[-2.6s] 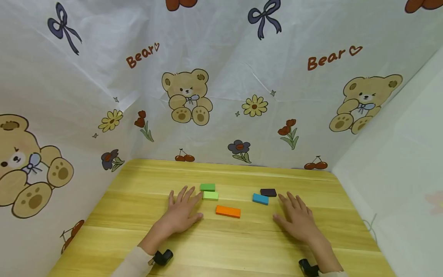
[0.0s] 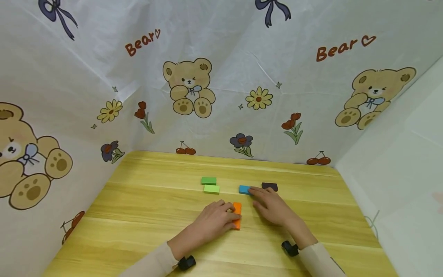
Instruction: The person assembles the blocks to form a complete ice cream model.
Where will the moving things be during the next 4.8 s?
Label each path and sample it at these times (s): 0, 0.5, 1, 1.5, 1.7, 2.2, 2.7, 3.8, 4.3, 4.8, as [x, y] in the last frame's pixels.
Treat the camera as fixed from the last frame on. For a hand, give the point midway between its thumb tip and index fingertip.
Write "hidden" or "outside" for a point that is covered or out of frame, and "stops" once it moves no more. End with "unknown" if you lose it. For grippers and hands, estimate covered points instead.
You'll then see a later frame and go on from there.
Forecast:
blue block: [246, 190] [242, 190] [240, 193] [239, 195] [239, 195] [238, 196] [238, 196] [238, 202] stops
left hand: [242, 224] [243, 224] [244, 228] [243, 226] [242, 226] [240, 213] [237, 197] [237, 203] stops
right hand: [254, 197] [250, 197] [249, 199] [248, 201] [248, 202] [247, 203] [247, 200] [245, 207] [242, 211] [242, 211]

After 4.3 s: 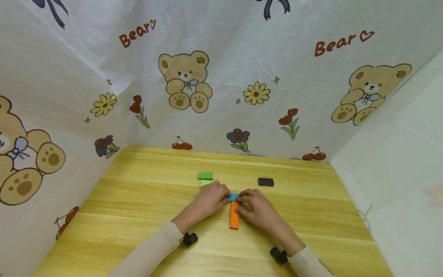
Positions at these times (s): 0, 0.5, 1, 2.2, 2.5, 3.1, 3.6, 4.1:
light lime-green block: [206, 183] [206, 183] [209, 184] [211, 184] [216, 185] [227, 184] [234, 183] [236, 185]
left hand: [233, 199] [232, 198] [212, 182] [210, 186] [215, 187] [227, 186] [233, 186] [234, 185]

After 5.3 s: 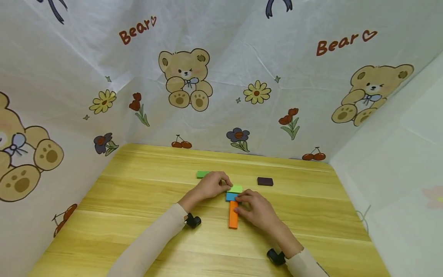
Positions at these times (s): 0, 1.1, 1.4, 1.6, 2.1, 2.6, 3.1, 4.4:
darker green block: [204, 175] [204, 175] [204, 175] [204, 175] [205, 175] [206, 175] [209, 175] [224, 175]
left hand: [234, 188] [234, 189] [232, 187] [224, 182] [205, 173] [205, 173] [208, 174] [223, 175]

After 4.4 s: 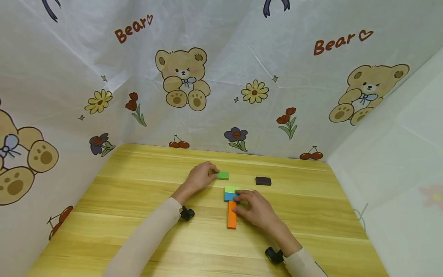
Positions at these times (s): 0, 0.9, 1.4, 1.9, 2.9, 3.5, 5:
darker green block: [222, 175] [232, 176] [235, 177] [234, 179] stops
left hand: [221, 175] [232, 175] [234, 177] [233, 179] [233, 182] [234, 182] [235, 200]
right hand: [236, 206] [236, 206] [236, 206] [236, 205] [236, 205] [236, 205] [265, 185]

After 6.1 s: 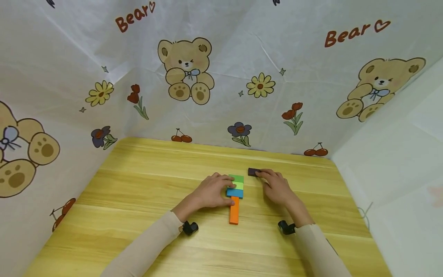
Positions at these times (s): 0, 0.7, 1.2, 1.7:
dark brown block: [255, 172] [244, 169] [237, 168] [235, 172]
right hand: [263, 178] [252, 175] [245, 173] [244, 176]

